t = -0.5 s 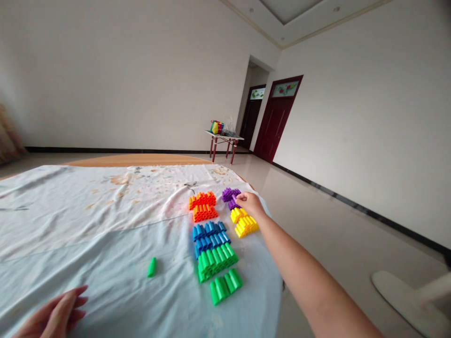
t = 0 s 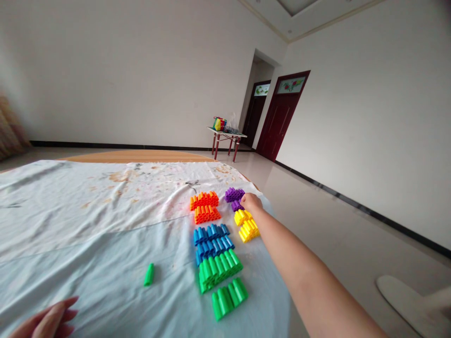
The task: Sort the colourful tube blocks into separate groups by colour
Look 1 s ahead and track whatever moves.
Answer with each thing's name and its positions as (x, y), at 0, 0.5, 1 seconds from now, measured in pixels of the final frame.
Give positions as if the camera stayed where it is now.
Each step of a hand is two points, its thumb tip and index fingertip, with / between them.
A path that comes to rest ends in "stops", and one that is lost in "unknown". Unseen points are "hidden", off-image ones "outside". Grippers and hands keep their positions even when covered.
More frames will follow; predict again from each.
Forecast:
right hand: (242, 203)/(242, 205) (212, 216)/(209, 215) (143, 286)/(147, 272)

